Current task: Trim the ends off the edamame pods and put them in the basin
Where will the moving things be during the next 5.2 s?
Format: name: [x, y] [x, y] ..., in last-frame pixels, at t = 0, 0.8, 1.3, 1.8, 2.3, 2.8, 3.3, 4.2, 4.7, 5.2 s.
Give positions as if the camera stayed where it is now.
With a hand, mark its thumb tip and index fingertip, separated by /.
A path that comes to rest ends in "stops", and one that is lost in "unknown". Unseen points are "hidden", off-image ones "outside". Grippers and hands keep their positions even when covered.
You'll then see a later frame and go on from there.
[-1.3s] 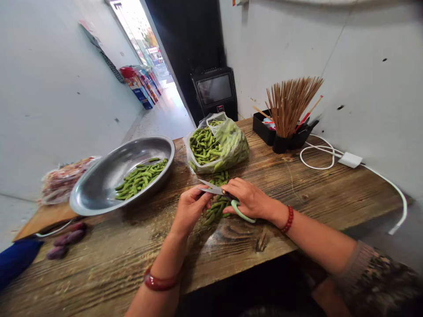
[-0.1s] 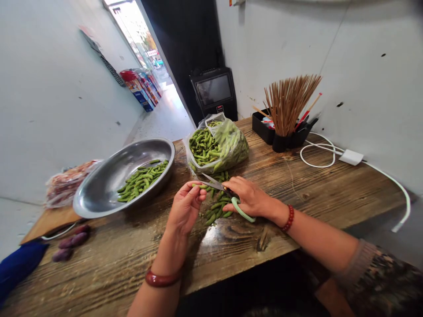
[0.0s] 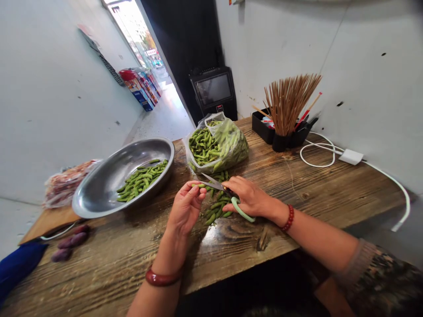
small bunch of edamame pods: [202, 187] [209, 188] [203, 188] [205, 191] [216, 201] [206, 188] [205, 195] [201, 189] stops
left hand: [201, 187]/[199, 184] [211, 190]/[209, 191] [204, 187]/[201, 188] [210, 193]/[210, 193] [217, 203]/[217, 203] [211, 191]/[211, 188] [216, 194]/[218, 192] [201, 187]/[199, 187] [206, 189]/[204, 189] [205, 188]/[202, 190]
right hand: [223, 211]/[221, 189] [223, 208]/[222, 191] [225, 205]/[223, 192] [226, 200]/[225, 187] [226, 200]/[225, 185] [225, 210]/[222, 190] [225, 216]/[221, 193] [224, 213]/[221, 192] [223, 216]/[220, 192] [224, 210]/[222, 194]

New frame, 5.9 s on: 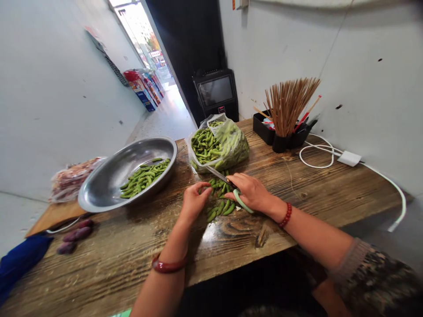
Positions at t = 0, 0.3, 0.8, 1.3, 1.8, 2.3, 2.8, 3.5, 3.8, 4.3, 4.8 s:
scissors with mint-green handle: [229, 182] [229, 183] [228, 187] [227, 188] [228, 190] [227, 192] [228, 185] [226, 189] [227, 190] [227, 191] [229, 183]
small bunch of edamame pods: [204, 189] [206, 187] [198, 186] [193, 186] [201, 188] [204, 190] [198, 190] [200, 191] [200, 191] [201, 189] [189, 200]
left hand: [213, 188]/[211, 187] [215, 186]/[214, 186] [199, 182]/[198, 182] [195, 182]/[192, 180] [209, 186]/[208, 184] [215, 189]/[216, 188] [209, 187]/[207, 186] [206, 184]/[201, 186] [207, 184]/[202, 186] [205, 184]/[201, 187] [198, 186]/[196, 186]
right hand: [226, 197]/[225, 183] [225, 197]/[225, 183] [225, 201]/[224, 187] [225, 202]/[223, 188] [224, 210]/[222, 188] [224, 211]/[221, 191] [225, 202]/[226, 189] [223, 210]/[222, 190] [223, 211]/[222, 190] [224, 206]/[222, 192] [226, 198]/[226, 184]

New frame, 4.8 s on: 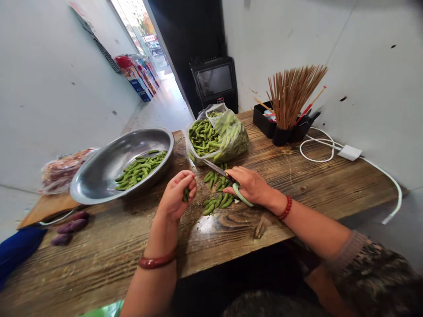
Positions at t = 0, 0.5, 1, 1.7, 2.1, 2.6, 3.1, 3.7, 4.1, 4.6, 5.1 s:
scissors with mint-green handle: [227, 176] [229, 177] [228, 177] [223, 179] [215, 174] [215, 179] [218, 181] [219, 177] [216, 179] [217, 181] [222, 172]
small bunch of edamame pods: [186, 193] [204, 208] [196, 178] [191, 179] [184, 179] [190, 180] [192, 180] [183, 177] [185, 180] [187, 179] [184, 184]
left hand: [196, 178]/[193, 178] [210, 213]/[209, 212] [204, 175]/[207, 176] [203, 176]/[204, 176] [194, 173]/[196, 172] [201, 176]/[203, 175] [204, 177]/[206, 177] [191, 172]/[192, 173] [195, 174]/[193, 175] [197, 174]/[196, 175] [189, 172]/[189, 172]
right hand: [225, 191]/[224, 176] [225, 189]/[224, 174] [222, 193]/[221, 175] [218, 197]/[215, 178] [208, 192]/[205, 169] [212, 200]/[207, 177] [214, 197]/[210, 182] [212, 195]/[211, 175] [211, 199]/[208, 178] [211, 197]/[211, 182] [214, 186]/[215, 171]

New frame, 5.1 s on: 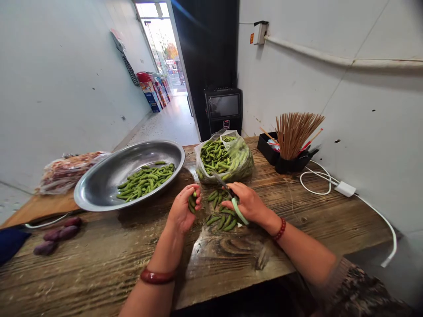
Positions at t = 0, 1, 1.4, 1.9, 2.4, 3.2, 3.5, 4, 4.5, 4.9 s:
scissors with mint-green handle: [230, 193] [227, 195] [225, 198] [226, 197] [224, 200] [223, 200] [225, 197] [225, 198] [225, 198] [228, 194]
small bunch of edamame pods: [193, 201] [199, 195] [202, 199] [200, 198] [199, 197] [199, 197] [193, 196] [199, 198] [199, 197] [192, 202]
left hand: [200, 189]/[199, 189] [209, 192]/[209, 192] [216, 196]/[213, 195] [214, 196]/[213, 191] [215, 195]/[212, 194] [213, 197]/[210, 196] [204, 190]/[200, 191] [211, 193]/[206, 195] [212, 193]/[206, 195] [197, 188]/[194, 191]
right hand: [222, 206]/[223, 191] [222, 208]/[221, 192] [220, 214]/[219, 197] [220, 212]/[219, 196] [220, 219]/[218, 198] [220, 214]/[220, 202] [219, 215]/[220, 195] [218, 219]/[218, 197] [219, 215]/[222, 203] [221, 208]/[225, 197]

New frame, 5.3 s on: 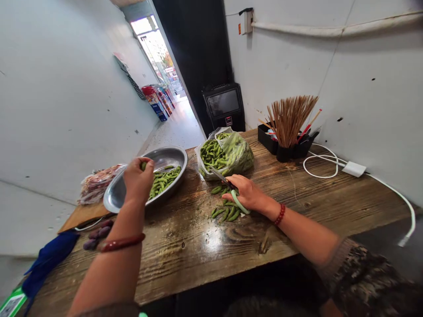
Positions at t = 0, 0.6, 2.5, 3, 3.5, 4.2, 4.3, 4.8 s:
scissors with mint-green handle: [229, 183] [242, 167] [236, 169] [235, 173] [236, 171] [231, 182] stops
handful of edamame pods: hidden hidden [217, 148] [216, 147] [215, 145] [215, 195] [210, 193] [207, 203]
left hand: [155, 163]/[151, 163] [253, 215]/[259, 201] [224, 161]/[228, 146] unknown
right hand: [223, 197]/[224, 184] [232, 174]/[234, 165] [228, 180]/[228, 168] [227, 183]/[227, 171] [228, 180]/[229, 168] [225, 193]/[224, 181] stops

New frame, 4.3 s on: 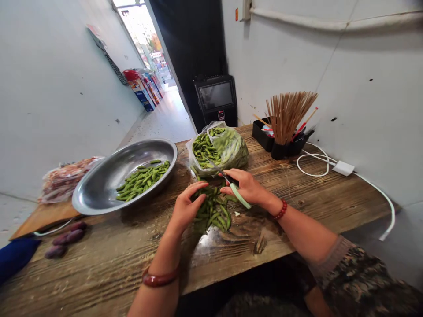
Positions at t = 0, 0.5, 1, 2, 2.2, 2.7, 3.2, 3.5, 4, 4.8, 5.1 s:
scissors with mint-green handle: [228, 180] [226, 183] [229, 177] [225, 185] [222, 188] [224, 186] [221, 189] [219, 192] [218, 194] [218, 195] [221, 189]
handful of edamame pods: [204, 194] [203, 205] stops
left hand: [205, 196]/[209, 186] [195, 188]/[198, 182] [203, 208]/[196, 188] [208, 196]/[213, 193] [216, 201]/[221, 198] [204, 191]/[204, 191] [198, 191]/[194, 188] [203, 193]/[202, 186] [206, 193]/[210, 191] [208, 194]/[213, 192] [206, 195]/[207, 192]
right hand: [221, 191]/[219, 179] [219, 194]/[217, 182] [222, 187]/[221, 175] [220, 195]/[218, 182] [218, 201]/[216, 188] [219, 197]/[217, 184] [216, 206]/[213, 187] [217, 211]/[214, 192] [216, 215]/[212, 193] [216, 214]/[215, 199] [217, 205]/[220, 195]

